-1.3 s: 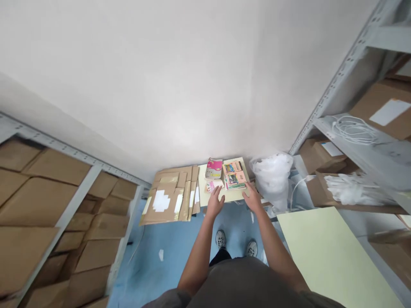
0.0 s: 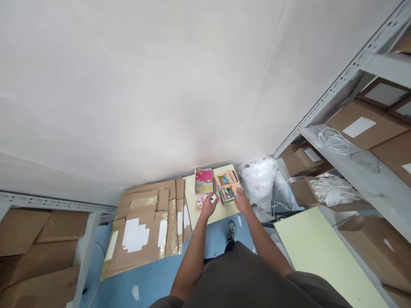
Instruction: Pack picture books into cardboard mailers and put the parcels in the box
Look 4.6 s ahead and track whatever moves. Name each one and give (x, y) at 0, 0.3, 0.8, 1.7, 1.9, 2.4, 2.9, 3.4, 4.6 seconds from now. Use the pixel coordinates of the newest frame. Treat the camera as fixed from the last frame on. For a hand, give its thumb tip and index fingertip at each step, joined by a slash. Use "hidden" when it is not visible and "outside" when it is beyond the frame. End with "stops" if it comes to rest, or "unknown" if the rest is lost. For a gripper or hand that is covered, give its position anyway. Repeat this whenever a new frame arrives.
small peach picture book: (230, 192) (226, 193) (231, 191) (352, 254) (396, 294) outside outside outside (328, 258)
left hand: (216, 199)/(214, 192) (221, 192)/(218, 189) (227, 192)/(225, 192) (341, 252)/(339, 239) (385, 292)/(379, 274) outside outside outside (331, 268)/(326, 256)
right hand: (235, 199)/(234, 189) (231, 202)/(227, 195) (240, 194)/(243, 187) (373, 284)/(375, 278) outside outside outside outside (341, 275)/(337, 270)

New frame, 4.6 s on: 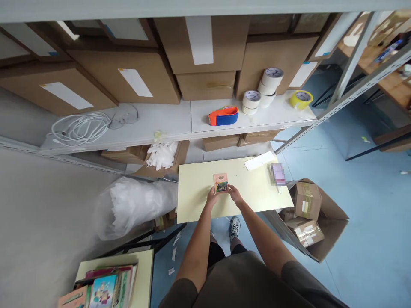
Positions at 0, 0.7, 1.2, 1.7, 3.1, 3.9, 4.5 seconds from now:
small peach picture book: (221, 182) (203, 179) (186, 178) stops
orange and blue tape dispenser: (223, 116) (223, 116) (223, 116) (223, 116) (211, 160) (260, 190) (266, 193)
left hand: (222, 192)/(217, 186) (201, 187)/(199, 179) (184, 185)/(182, 177) unknown
right hand: (225, 190)/(225, 186) (205, 184)/(205, 182) (196, 184)/(194, 176) (223, 172)/(223, 162) (216, 169)/(215, 167) (264, 198)/(261, 193) (248, 186)/(248, 179)

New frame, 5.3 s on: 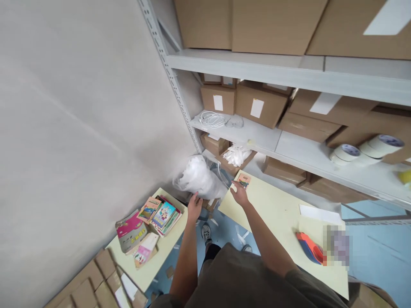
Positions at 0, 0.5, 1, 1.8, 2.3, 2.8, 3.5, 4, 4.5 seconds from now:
small white foam sheet: hidden hidden hidden (179, 176) (189, 173) (234, 183) (263, 195) (241, 193) (237, 194)
left hand: (204, 199)/(201, 193) (181, 186)/(179, 182) (186, 182)/(188, 179) (181, 183)/(183, 179) (192, 173)/(193, 175) (233, 189)/(234, 189) (258, 194)/(255, 193) (214, 186)/(214, 184) (189, 182)/(189, 179)
right hand: (231, 188)/(229, 182) (197, 179)/(197, 173) (194, 182)/(194, 176) (183, 172)/(185, 172) (196, 169)/(200, 169) (231, 186)/(231, 184) (265, 199)/(264, 196) (249, 194)/(250, 194) (213, 177)/(216, 175)

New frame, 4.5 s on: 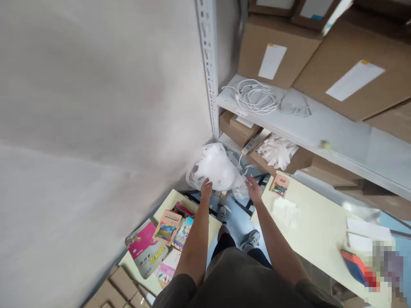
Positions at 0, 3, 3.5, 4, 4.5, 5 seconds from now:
long white foam sheet: hidden (328, 236) (334, 234) (318, 231) (317, 228) (317, 228)
left hand: (211, 182)/(209, 178) (278, 210)/(274, 203) (283, 225)/(285, 207) (280, 222)/(283, 205) (283, 218)/(285, 203) (268, 185)/(268, 178)
right hand: (247, 182)/(247, 177) (323, 228)/(321, 222) (337, 235)/(342, 228) (296, 233)/(297, 218) (291, 229)/(290, 214) (275, 194)/(275, 184)

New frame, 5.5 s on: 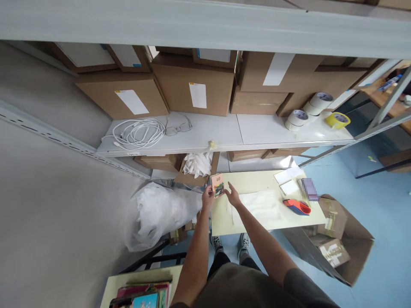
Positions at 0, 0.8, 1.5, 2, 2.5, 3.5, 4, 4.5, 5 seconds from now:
small peach picture book: (218, 185) (238, 204) (248, 202) (252, 202) (246, 203) (246, 200) (217, 188) (217, 189) (223, 189)
long white foam sheet: (256, 207) (256, 207) (264, 201) (261, 201) (250, 203) (248, 201) (218, 188) (218, 190) (224, 190)
left hand: (215, 192)/(214, 185) (234, 208)/(231, 205) (251, 205)/(249, 202) (261, 218)/(264, 212) (246, 203)/(244, 203) (246, 208)/(247, 204) (218, 194)/(219, 193) (216, 196)/(215, 187) (216, 197)/(210, 187)
right hand: (226, 191)/(226, 183) (245, 216)/(242, 205) (254, 203)/(248, 206) (260, 206)/(256, 206) (255, 202)/(250, 202) (259, 200)/(253, 201) (225, 187)/(222, 188) (232, 188)/(233, 180) (241, 189)/(238, 176)

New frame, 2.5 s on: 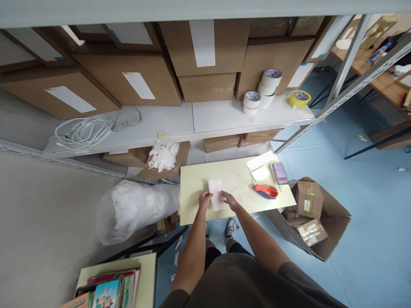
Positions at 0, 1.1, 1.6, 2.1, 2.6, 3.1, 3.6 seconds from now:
small peach picture book: (216, 193) (217, 191) (188, 181) (185, 182) (192, 182) stops
long white foam sheet: (216, 193) (217, 192) (188, 181) (185, 183) (193, 182) stops
left hand: (213, 193)/(212, 193) (214, 198)/(216, 194) (186, 187)/(188, 185) (178, 189)/(178, 180) (165, 190)/(161, 181) (162, 239)/(153, 230) outside
right hand: (221, 192)/(219, 192) (224, 190)/(221, 191) (191, 180)/(190, 180) (191, 180)/(196, 172) (190, 180)/(191, 168) (182, 215)/(178, 203) outside

